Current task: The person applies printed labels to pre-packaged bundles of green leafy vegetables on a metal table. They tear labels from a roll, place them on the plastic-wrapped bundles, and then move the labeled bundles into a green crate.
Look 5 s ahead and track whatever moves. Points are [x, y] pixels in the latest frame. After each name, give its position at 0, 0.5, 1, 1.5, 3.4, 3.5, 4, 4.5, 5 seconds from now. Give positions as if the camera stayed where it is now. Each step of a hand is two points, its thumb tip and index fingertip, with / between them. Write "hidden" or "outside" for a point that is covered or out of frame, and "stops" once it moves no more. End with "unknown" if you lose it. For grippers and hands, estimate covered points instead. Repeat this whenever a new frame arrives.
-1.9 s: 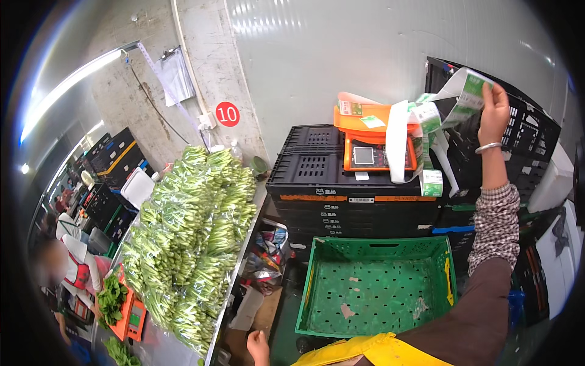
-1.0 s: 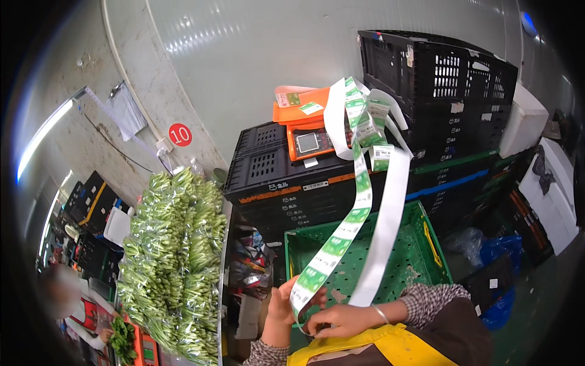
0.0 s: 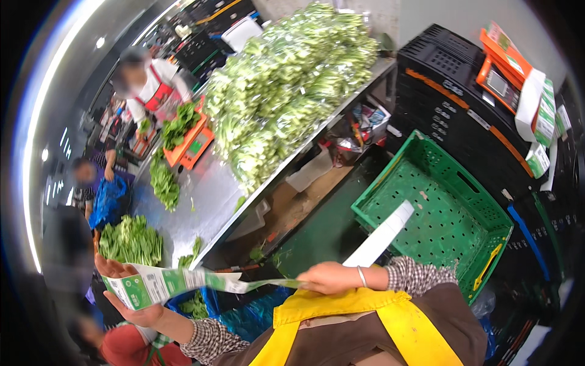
strip of green and white labels: [187, 282] [163, 231] [175, 239] [171, 268] [256, 152] [247, 149] [256, 144] [250, 162] [269, 166]
bag of leafy greens: hidden hidden hidden hidden [245, 98] [245, 98] [245, 98] [245, 98] [225, 104]
green and white label: hidden hidden hidden hidden hidden hidden [231, 101] [239, 94] [223, 145]
left hand: [108, 288]/[102, 263] [128, 298]/[128, 284] [157, 262]/[158, 251] [169, 271]/[165, 259] [270, 160]/[273, 150] [261, 157]/[264, 149] [255, 156]/[265, 145] [250, 163]/[258, 153] [267, 167]/[278, 159]
right hand: [305, 289]/[305, 287] [206, 213]/[203, 218] [191, 213]/[191, 218] [208, 247]/[199, 227] [261, 152]/[250, 142] [251, 150]/[239, 141] [227, 87]/[232, 90] [258, 103]/[241, 96] [243, 92]/[231, 90]

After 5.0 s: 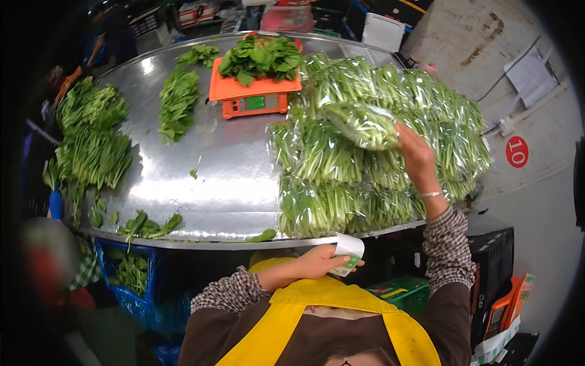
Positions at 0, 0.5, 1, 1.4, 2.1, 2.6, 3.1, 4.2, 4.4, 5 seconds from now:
strip of green and white labels: [347, 254] [291, 221] [316, 230] [312, 219] [286, 212] [284, 238] [337, 276] [289, 248] [284, 256] [291, 258]
bag of leafy greens: [361, 125] [246, 198] stops
bag of leafy greens: [329, 157] [329, 157] [329, 157] [329, 157] [329, 157] [279, 156] [201, 158] stops
bag of leafy greens: [318, 207] [318, 207] [318, 207] [318, 207] [318, 207] [318, 207] [318, 207] [318, 207] [324, 197] [280, 198]
green and white label: [308, 160] [242, 191] [242, 191] [242, 191] [242, 191] [242, 191] [242, 191] [242, 191] [242, 191] hidden
left hand: [348, 259]/[359, 254] [284, 212]/[299, 208] [317, 216]/[322, 193] [320, 217]/[308, 196] [275, 197]/[272, 187] [275, 229]/[274, 223] [334, 260]/[343, 250] [282, 240]/[287, 234] [279, 248]/[286, 243] [273, 261]/[279, 248]
right hand: [394, 146]/[390, 132] [302, 203]/[301, 182] [325, 225]/[325, 201] [323, 214]/[321, 201] [323, 152]/[334, 126] [275, 190]/[271, 175] [341, 265]/[344, 244] [323, 213]/[326, 184] [325, 229]/[316, 215] [284, 209]/[279, 197]

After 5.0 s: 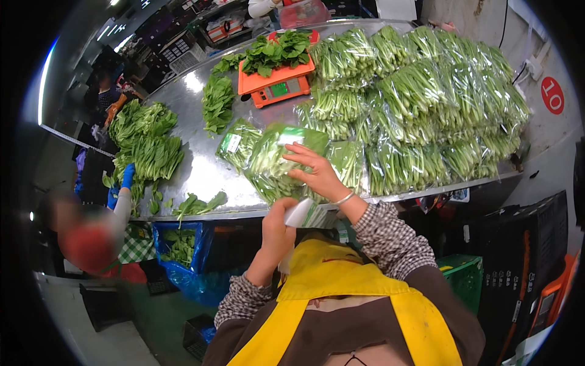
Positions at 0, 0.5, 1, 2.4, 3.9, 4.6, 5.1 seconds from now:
strip of green and white labels: [306, 214] [326, 211] [336, 197] [321, 215] [375, 187] [334, 204] [317, 196]
bag of leafy greens: [285, 154] [259, 145] stops
bag of leafy greens: [411, 96] [411, 96] [411, 96] [411, 96] [411, 96] [401, 112] [300, 141]
green and white label: hidden hidden [356, 170] [344, 170] [323, 170] stops
green and white label: hidden hidden hidden hidden [413, 88] [401, 101] [292, 135]
left hand: [289, 217]/[293, 203] [323, 205]/[321, 188] [317, 204]/[310, 200] [308, 214]/[310, 209] [338, 176]/[334, 170] [316, 197]/[319, 192] [305, 193]/[308, 184]
right hand: [297, 167]/[291, 156] [333, 204]/[332, 191] [364, 156]/[365, 153] [335, 184]/[342, 158] [424, 79]/[426, 76] [409, 105]/[437, 88] [329, 188]/[323, 169]

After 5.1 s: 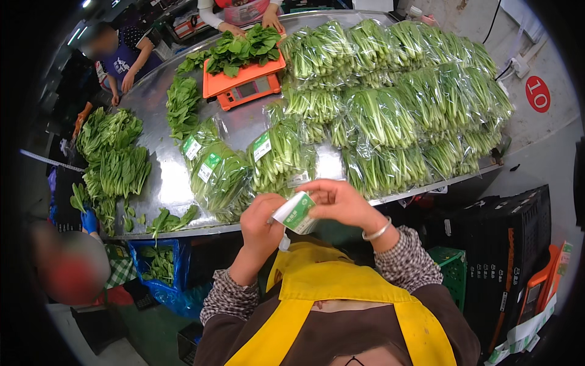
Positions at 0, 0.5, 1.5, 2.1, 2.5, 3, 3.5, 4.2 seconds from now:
strip of green and white labels: [296, 213] [320, 202] [294, 205] [308, 208] [330, 215] [331, 210] [330, 208] [354, 212]
bag of leafy greens: [382, 117] [382, 117] [380, 115] [326, 153] stops
left hand: [283, 211]/[286, 202] [311, 194]/[309, 186] [284, 204]/[288, 196] [304, 199]/[299, 195] [323, 205]/[324, 197] [311, 204]/[309, 199] [328, 206]/[329, 195] [352, 209]/[346, 195]
right hand: [309, 204]/[300, 182] [328, 199]/[324, 185] [375, 149]/[372, 129] [321, 187]/[314, 180] [343, 209]/[344, 200] [398, 143]/[403, 134] [344, 213]/[344, 188] [373, 202]/[376, 199]

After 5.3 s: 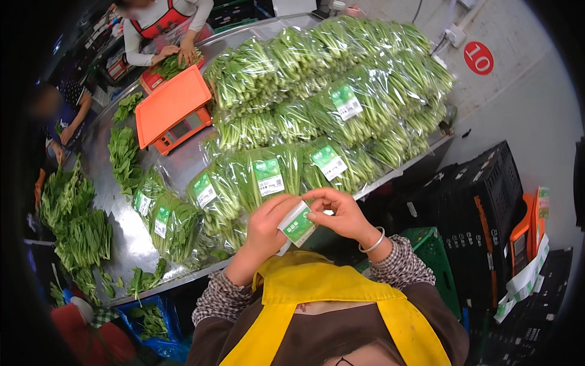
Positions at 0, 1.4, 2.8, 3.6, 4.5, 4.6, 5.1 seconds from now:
strip of green and white labels: [298, 224] [246, 221] [314, 211] [256, 206] [291, 230] [274, 232] [291, 214]
bag of leafy greens: [242, 75] [246, 84] [193, 155] stops
bag of leafy greens: [294, 53] [294, 53] [294, 53] [289, 65] [203, 157] [188, 184] [188, 184]
left hand: [295, 214]/[294, 200] [241, 219]/[235, 214] [303, 206]/[299, 200] [237, 203]/[230, 201] [283, 230]/[283, 222] [261, 225]/[254, 216] [287, 207]/[275, 197]
right hand: [311, 215]/[305, 199] [246, 68]/[273, 44] [327, 198]/[327, 189] [284, 52]/[300, 23] [226, 133]/[242, 112] [231, 164]/[229, 140] [298, 200]/[294, 193]

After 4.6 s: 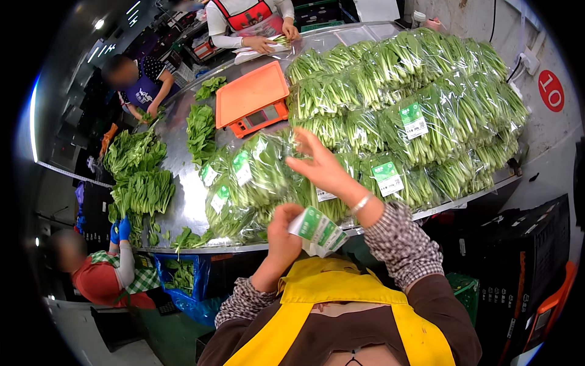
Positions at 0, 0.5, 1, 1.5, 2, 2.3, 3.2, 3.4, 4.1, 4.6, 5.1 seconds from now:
strip of green and white labels: [316, 231] [336, 219] [321, 206] [310, 201] [329, 215] [347, 228] [356, 204] [334, 195] [338, 214] [336, 221] [371, 223]
bag of leafy greens: [379, 78] [379, 78] [379, 78] [379, 78] [379, 78] [379, 78] [379, 78] [379, 78] [384, 75] [333, 135] [333, 135]
green and white label: hidden hidden [327, 75] [319, 89] stops
green and white label: hidden hidden hidden hidden hidden hidden [393, 78] [392, 55] [382, 78] [327, 128] [327, 128]
left hand: [307, 221]/[302, 211] [336, 211]/[326, 199] [304, 199]/[297, 196] [299, 199]/[292, 194] [330, 209]/[321, 198] [347, 222]/[342, 207] [323, 188]/[317, 184] [319, 191]/[315, 183] [323, 216]/[324, 208] [330, 211]/[324, 205] [360, 209]/[356, 203]
right hand: [291, 161]/[295, 138] [344, 207]/[342, 199] [334, 74]/[338, 64] [321, 106]/[324, 87] [336, 208]/[331, 195] [355, 220]/[352, 205] [395, 61]/[396, 59] [392, 53]/[396, 42] [389, 71]/[405, 53] [342, 187]/[339, 170] [383, 208]/[387, 201]

